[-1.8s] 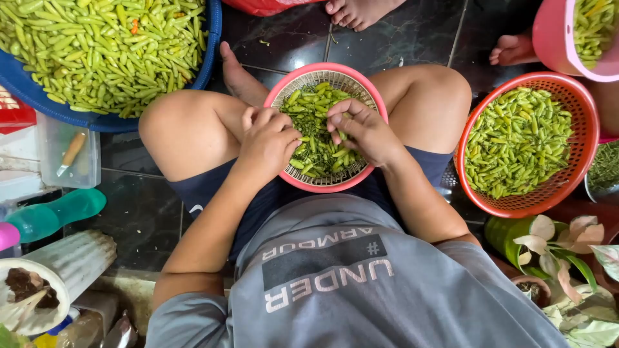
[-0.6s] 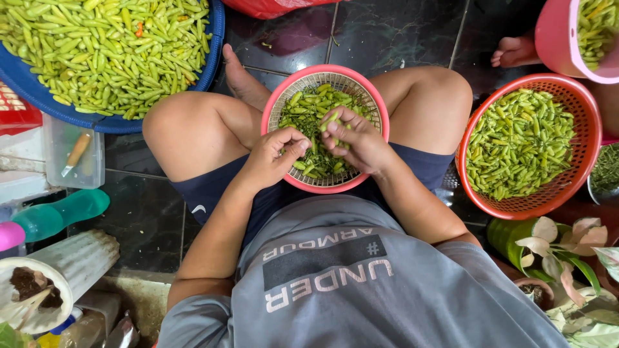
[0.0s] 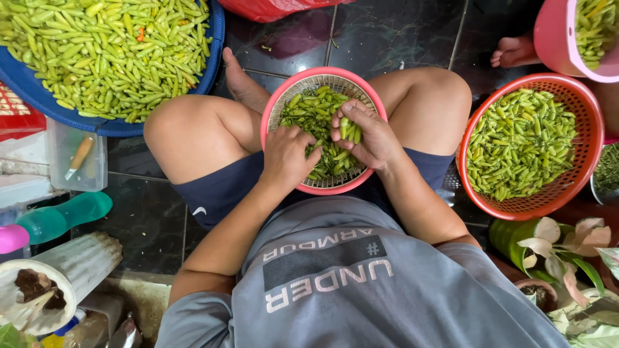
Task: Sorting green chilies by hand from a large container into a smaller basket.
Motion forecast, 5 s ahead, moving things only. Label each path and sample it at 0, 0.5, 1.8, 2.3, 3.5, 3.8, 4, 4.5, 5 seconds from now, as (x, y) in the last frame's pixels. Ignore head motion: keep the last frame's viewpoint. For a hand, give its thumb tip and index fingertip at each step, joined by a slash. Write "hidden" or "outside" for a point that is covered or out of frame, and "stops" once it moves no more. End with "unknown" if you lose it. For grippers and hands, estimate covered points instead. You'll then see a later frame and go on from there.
handful of green chilies: (349, 130) (339, 137) (352, 132) (348, 136) (334, 138) (347, 137) stops
left hand: (321, 149)/(311, 144) (316, 138)/(312, 134) (308, 150)/(304, 144) (305, 155)/(301, 154) (310, 138)/(310, 142) (305, 141)/(307, 127) (304, 146)/(296, 144) (307, 153)/(301, 146) (313, 143)/(312, 136)
right hand: (348, 107)/(342, 112) (318, 152)/(320, 131) (354, 115)/(345, 117) (343, 115)/(343, 119) (316, 138)/(313, 137) (343, 121)/(339, 117) stops

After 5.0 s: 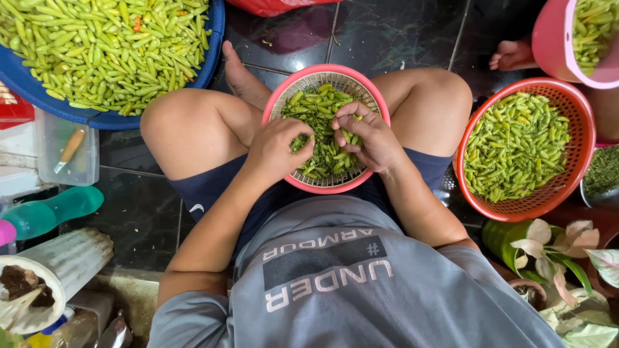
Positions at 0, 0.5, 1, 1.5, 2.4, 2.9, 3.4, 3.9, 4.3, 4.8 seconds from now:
handful of green chilies: (350, 134) (341, 126) (338, 126) (371, 123) (337, 135) (353, 137) (346, 131) (339, 133) (338, 133) (338, 147)
left hand: (314, 142)/(312, 135) (317, 131)/(317, 118) (314, 132)/(314, 143) (355, 156)/(351, 144) (319, 125)/(318, 128) (303, 129)/(316, 119) (313, 144)/(311, 111) (317, 138)/(323, 135) (319, 143)/(322, 142) (321, 147)/(321, 144)
right hand: (344, 121)/(340, 114) (324, 125)/(321, 119) (326, 122)/(322, 119) (375, 108)/(367, 102) (322, 143)/(324, 136) (351, 119)/(339, 111) (331, 135)/(331, 127) (322, 138)/(325, 128) (320, 133)/(323, 131) (327, 126)/(327, 131)

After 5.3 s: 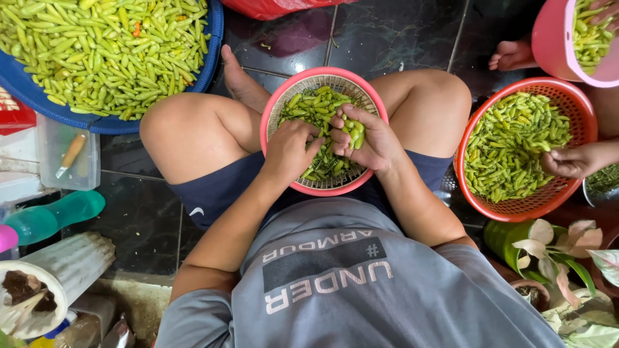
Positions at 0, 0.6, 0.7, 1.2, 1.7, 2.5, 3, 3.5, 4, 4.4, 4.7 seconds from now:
handful of green chilies: (353, 132) (340, 133) (342, 131) (349, 134) (364, 129) (345, 126) (362, 128) (361, 129) (343, 126) (364, 130) (363, 129)
left hand: (321, 139)/(315, 133) (318, 130)/(312, 102) (318, 130)/(320, 126) (321, 136)/(322, 145) (324, 128)/(319, 128) (327, 133)/(330, 140) (308, 134)/(322, 121) (326, 133)/(323, 126) (318, 121)/(318, 124) (326, 138)/(332, 130) (337, 141)/(331, 133)
right hand: (347, 108)/(340, 112) (327, 126)/(323, 122) (331, 124)/(329, 119) (344, 114)/(338, 112) (358, 110)/(355, 104) (334, 123)/(335, 122) (362, 110)/(353, 111) (351, 115)/(349, 108) (331, 129)/(330, 120) (365, 113)/(360, 111) (360, 111)/(354, 106)

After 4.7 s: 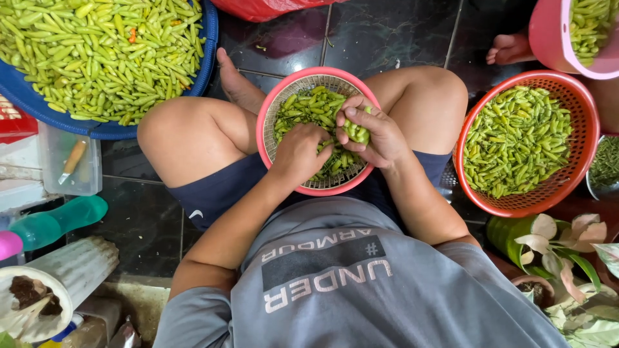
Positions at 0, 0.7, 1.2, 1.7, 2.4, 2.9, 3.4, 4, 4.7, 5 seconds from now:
handful of green chilies: (357, 130) (336, 133) (352, 135) (350, 134) (341, 135) (352, 135) (347, 131) (334, 130) (353, 136) (352, 138)
left hand: (331, 142)/(326, 135) (311, 128)/(312, 130) (323, 147)/(327, 144) (311, 147)/(310, 140) (304, 134)/(303, 134) (296, 110)/(294, 110) (298, 121)/(292, 120) (297, 136)/(305, 130) (304, 135)/(297, 126) (305, 129)/(304, 116)
right hand: (353, 112)/(347, 107) (317, 139)/(318, 129) (349, 119)/(339, 115) (340, 122)/(339, 120) (327, 140)/(323, 136) (344, 130)/(335, 120) (333, 128)/(328, 115) (325, 130)/(319, 120) (347, 124)/(344, 123) (344, 129)/(346, 125)

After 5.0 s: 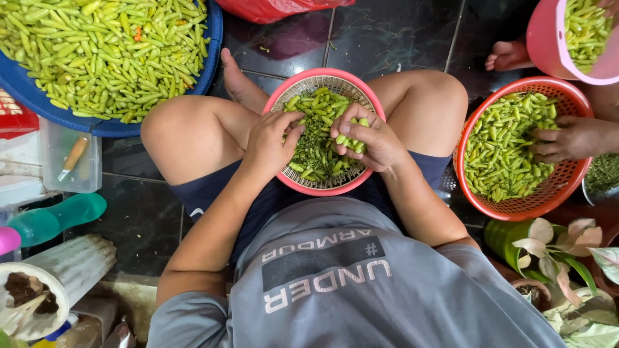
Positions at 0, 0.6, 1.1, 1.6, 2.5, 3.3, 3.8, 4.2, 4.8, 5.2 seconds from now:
small pink-rimmed basket: (323, 131) (323, 131) (323, 131) (323, 131) (323, 131) (325, 144) (315, 145) stops
handful of green chilies: (352, 137) (338, 132) (340, 131) (346, 125) hidden hidden hidden hidden hidden hidden
handful of green chilies: hidden hidden hidden hidden hidden hidden (310, 105) (316, 111) (357, 73) (368, 73)
left hand: (304, 128)/(304, 115) (312, 126)/(318, 116) (305, 120)/(309, 118) (327, 132)/(326, 123) (351, 140)/(354, 128) (329, 115)/(323, 112) (298, 102)/(284, 80) (308, 113)/(312, 127) (333, 137)/(333, 134) (341, 134)/(340, 129)
right hand: (344, 128)/(346, 125) (326, 128)/(327, 122) (322, 133)/(327, 123) (340, 104)/(339, 102) outside (330, 94)/(324, 83) (309, 122)/(305, 92) (317, 119)/(312, 105) (363, 75)/(360, 63) (352, 83)/(352, 70)

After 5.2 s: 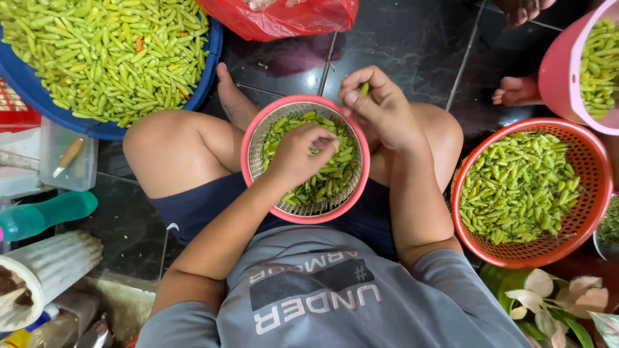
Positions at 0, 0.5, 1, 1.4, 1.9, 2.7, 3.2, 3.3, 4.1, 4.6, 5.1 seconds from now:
handful of green chilies: (364, 90) (316, 131) (351, 91) (353, 97) (331, 125) (350, 95) (339, 126) (342, 120) (343, 108) (347, 108) (320, 128)
left hand: (335, 146)/(335, 141) (302, 127)/(300, 132) (316, 146)/(312, 138) (314, 133)/(311, 135) (309, 136)/(313, 142) (316, 130)/(314, 123) (313, 131)/(312, 134) (312, 133)/(318, 128) (304, 161)/(310, 155) (308, 153)/(307, 149) (296, 129)/(293, 132)
right hand: (348, 98)/(349, 86) (307, 152)/(312, 129) (348, 85)/(340, 69) (331, 104)/(332, 90) (325, 132)/(322, 126) (340, 91)/(336, 87) (318, 142)/(318, 127) (319, 134)/(320, 120) (347, 91)/(340, 92) (348, 86)/(343, 88) (297, 148)/(301, 130)

